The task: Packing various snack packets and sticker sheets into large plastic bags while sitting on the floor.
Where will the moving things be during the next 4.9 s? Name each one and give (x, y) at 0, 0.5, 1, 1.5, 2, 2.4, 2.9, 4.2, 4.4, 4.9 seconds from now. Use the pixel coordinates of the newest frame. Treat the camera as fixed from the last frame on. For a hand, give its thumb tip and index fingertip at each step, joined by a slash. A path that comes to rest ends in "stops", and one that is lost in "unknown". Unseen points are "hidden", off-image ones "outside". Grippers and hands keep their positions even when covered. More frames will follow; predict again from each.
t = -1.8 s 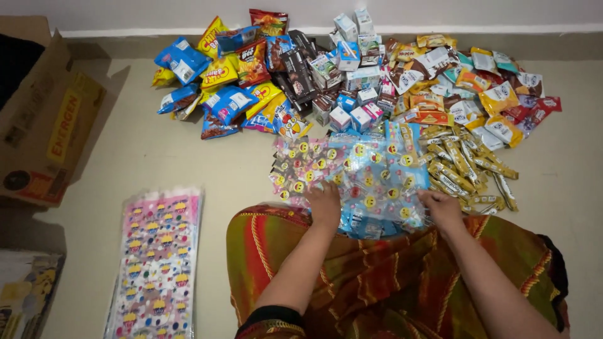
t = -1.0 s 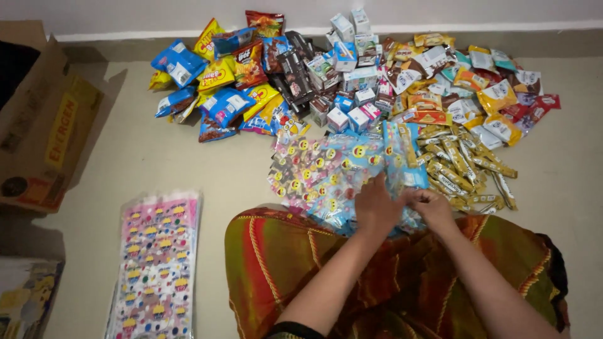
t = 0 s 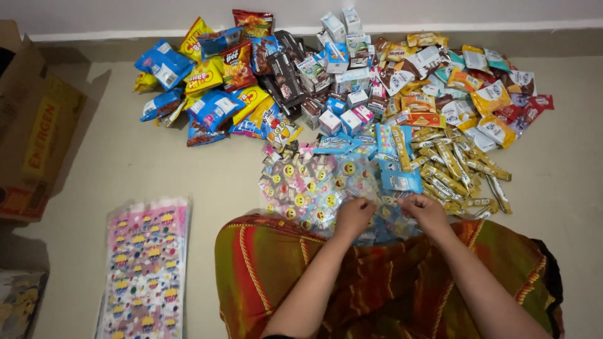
clear smiley-print plastic bag: (325, 193) (324, 193) (308, 188) (304, 187) (307, 186) (312, 191) (319, 192) (319, 199) (357, 187) (388, 158)
small brown and white milk carton: (377, 106) (377, 106) (377, 106) (379, 105) (415, 128) (401, 187) (393, 200) (365, 187) hidden hidden
left hand: (372, 205)/(372, 210) (365, 199)/(365, 205) (346, 182)/(344, 189) (347, 188)/(346, 191) (353, 184)/(349, 192) (359, 202)/(347, 208) (363, 210)/(360, 206) (372, 204)/(368, 188) (355, 173)/(362, 179) (349, 150)/(351, 148)
right hand: (400, 201)/(402, 205) (402, 201)/(401, 199) (404, 152)/(401, 146) (378, 115)/(386, 103) (423, 128)/(411, 133) (405, 197)/(408, 197) (396, 189)/(389, 190) (382, 190)/(383, 181) (386, 161)/(381, 147) (425, 93)/(411, 80)

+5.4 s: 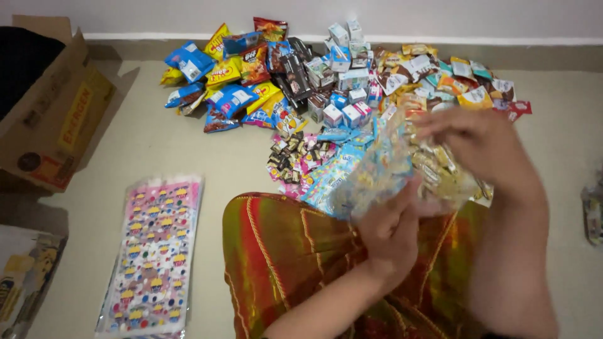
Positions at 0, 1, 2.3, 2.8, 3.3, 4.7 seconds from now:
clear smiley-print plastic bag: (400, 169) (400, 185) hidden (408, 170) (395, 199) (400, 193)
yellow and blue chicken snack packet: (286, 118) (286, 118) (285, 115) (289, 117) (350, 120) (434, 160)
left hand: (415, 200)/(421, 180) (245, 164)/(243, 150) (281, 121)/(283, 120) (285, 129)/(292, 126) (346, 152)/(337, 126) (396, 169)/(414, 149)
right hand: (441, 137)/(425, 132) (461, 212)/(457, 201) unknown

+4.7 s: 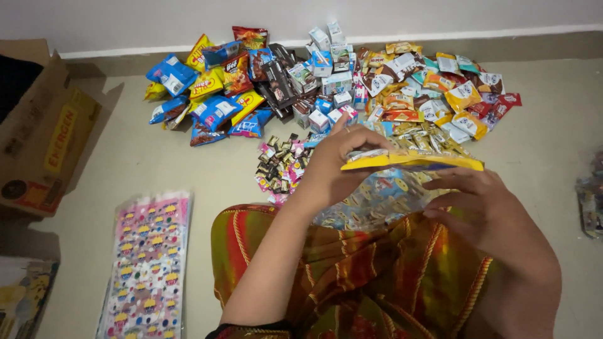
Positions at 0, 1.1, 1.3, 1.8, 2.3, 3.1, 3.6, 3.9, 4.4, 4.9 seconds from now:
clear smiley-print plastic bag: (382, 196) (398, 190) (387, 184) (404, 179) (402, 178) (410, 176) (401, 184) (390, 179) (405, 185) (394, 180)
yellow and blue chicken snack packet: (410, 162) (373, 199) (376, 193) (383, 190) (385, 189) hidden hidden hidden (382, 202) (373, 199)
gold wafer stick packet: hidden hidden hidden hidden (434, 161) (515, 141) hidden hidden hidden hidden
left hand: (373, 173)/(387, 152) (358, 189)/(351, 189) (361, 199)/(355, 195) (365, 206)/(358, 202) (368, 203)/(364, 200) (378, 199)/(371, 197) (369, 200)/(366, 193) (369, 199)/(359, 164) (262, 173)/(263, 173) (290, 190)/(286, 186)
right hand: (437, 222)/(439, 182) (453, 180)/(451, 168) (479, 157)/(487, 142) (424, 176)/(428, 175) (434, 169)/(432, 166) (540, 138)/(539, 128) (422, 202)/(426, 170) (442, 190)/(439, 180) (457, 187)/(455, 163) (429, 173)/(426, 163)

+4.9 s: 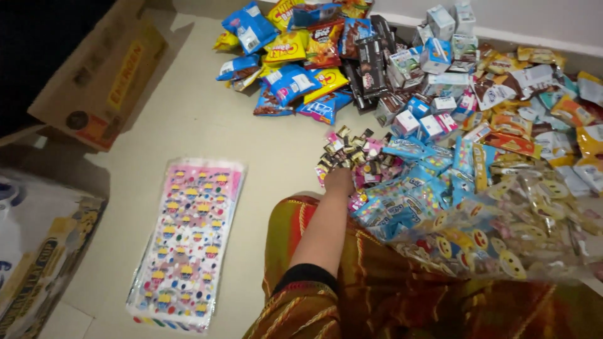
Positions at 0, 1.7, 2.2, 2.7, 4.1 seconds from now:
clear smiley-print plastic bag: (499, 231) hidden hidden (492, 232) (525, 275)
yellow and blue chicken snack packet: (457, 240) hidden hidden (454, 236) (492, 264)
handful of small wrapped candies: (339, 171) (309, 167) (316, 171) (314, 177) hidden
left hand: (349, 190)/(346, 183) (307, 158)/(305, 158) (318, 176)/(313, 171) (320, 178)/(317, 176) (507, 254)/(485, 242)

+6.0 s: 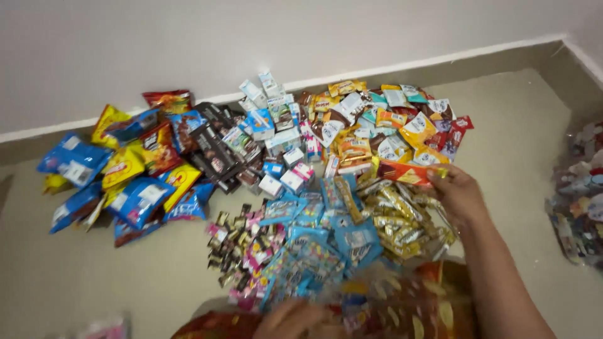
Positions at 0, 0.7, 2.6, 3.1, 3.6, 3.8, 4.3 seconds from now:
clear smiley-print plastic bag: (396, 301) outside outside outside outside outside outside
yellow and blue chicken snack packet: (356, 299) hidden outside outside outside outside outside
orange-red wafer packet: (407, 173) hidden outside outside outside outside outside
left hand: (334, 336)/(330, 328) outside unknown
right hand: (432, 175)/(430, 170) outside/(472, 300) outside outside outside outside outside

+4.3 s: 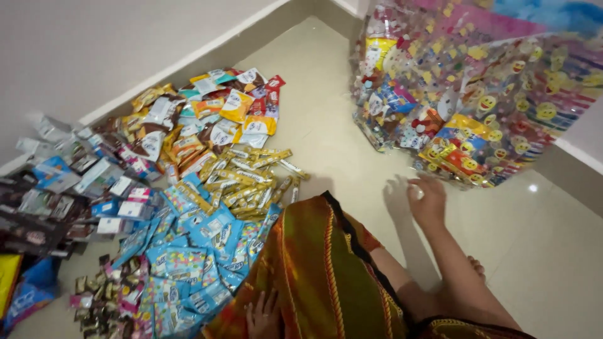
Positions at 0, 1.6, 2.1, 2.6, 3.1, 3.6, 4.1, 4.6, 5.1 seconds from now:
clear cupcake-print plastic bag: hidden outside outside outside (175, 278) (189, 281) (160, 301) (109, 304) (82, 324)
left hand: (280, 309)/(280, 298) outside outside outside (206, 296)/(215, 280) (204, 302)/(206, 285) (172, 295)/(173, 286) (102, 284)/(112, 279) (115, 277)/(122, 279)

